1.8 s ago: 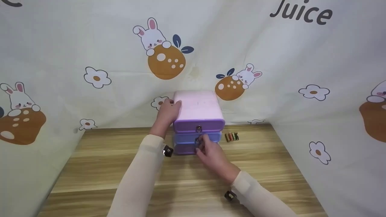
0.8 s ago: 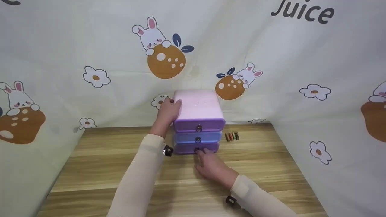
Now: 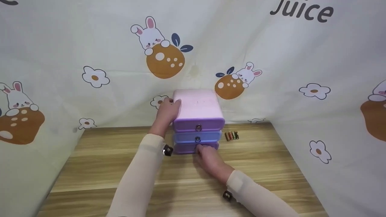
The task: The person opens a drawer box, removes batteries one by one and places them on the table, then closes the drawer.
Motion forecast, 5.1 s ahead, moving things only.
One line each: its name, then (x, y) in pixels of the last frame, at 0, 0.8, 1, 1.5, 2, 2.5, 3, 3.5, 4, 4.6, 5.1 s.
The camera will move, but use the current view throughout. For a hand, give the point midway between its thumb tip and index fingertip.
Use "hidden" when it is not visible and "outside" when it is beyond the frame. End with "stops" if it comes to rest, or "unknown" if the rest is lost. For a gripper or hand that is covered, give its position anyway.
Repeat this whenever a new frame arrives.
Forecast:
right hand: (195, 155) (194, 157) (194, 157) (195, 158) (195, 160) (195, 161) (196, 161) (195, 159) (194, 159) (195, 162) (196, 165)

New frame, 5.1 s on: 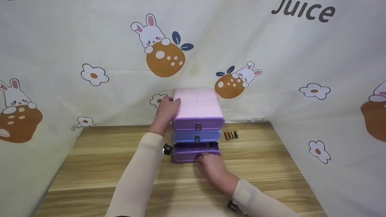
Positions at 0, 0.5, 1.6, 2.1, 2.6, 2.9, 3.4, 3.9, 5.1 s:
purple plastic drawer: (196, 153) (196, 155) (197, 157) (197, 158) (197, 160) (197, 161) (197, 162) stops
right hand: (195, 164) (196, 166) (198, 172) (199, 175) (199, 178) (201, 179) (201, 182) (200, 185) (200, 193)

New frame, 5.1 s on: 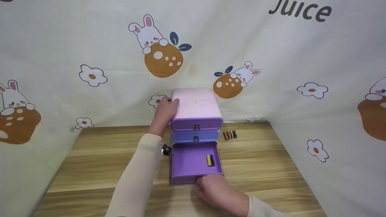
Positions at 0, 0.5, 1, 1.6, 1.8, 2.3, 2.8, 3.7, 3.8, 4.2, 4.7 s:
yellow battery: (209, 160) (209, 160) (209, 160) (209, 160) (209, 160) hidden hidden (211, 159) (211, 158) (212, 158) (218, 157)
right hand: (199, 193) (196, 178) (199, 162) (201, 164) (202, 165) (203, 166) (204, 166) (205, 166) (205, 166) (207, 165) (214, 162)

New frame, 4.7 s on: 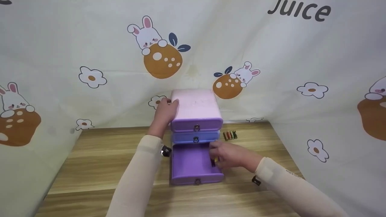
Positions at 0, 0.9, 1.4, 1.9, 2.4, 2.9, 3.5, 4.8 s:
yellow battery: (216, 159) (229, 148) (234, 141) (238, 137) (240, 134) stops
right hand: (214, 163) (226, 152) (231, 145) (234, 141) (235, 138) (236, 135) (235, 135) (238, 137)

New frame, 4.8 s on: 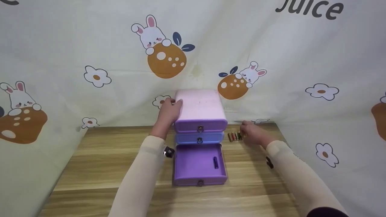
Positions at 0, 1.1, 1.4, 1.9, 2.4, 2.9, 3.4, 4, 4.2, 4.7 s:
right hand: (242, 139) (241, 140) (241, 140) (237, 136) (223, 149) (207, 158) (207, 161) (206, 161) stops

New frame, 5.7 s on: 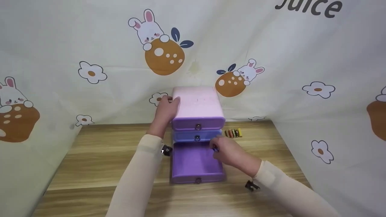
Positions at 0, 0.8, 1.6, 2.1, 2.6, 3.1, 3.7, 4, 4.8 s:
dark blue battery: (215, 148) (225, 143) (232, 136) (236, 130) (239, 125) (242, 120) (247, 117) stops
right hand: (212, 154) (222, 148) (228, 140) (231, 135) (235, 130) (237, 126) (242, 123) (244, 121) (245, 120)

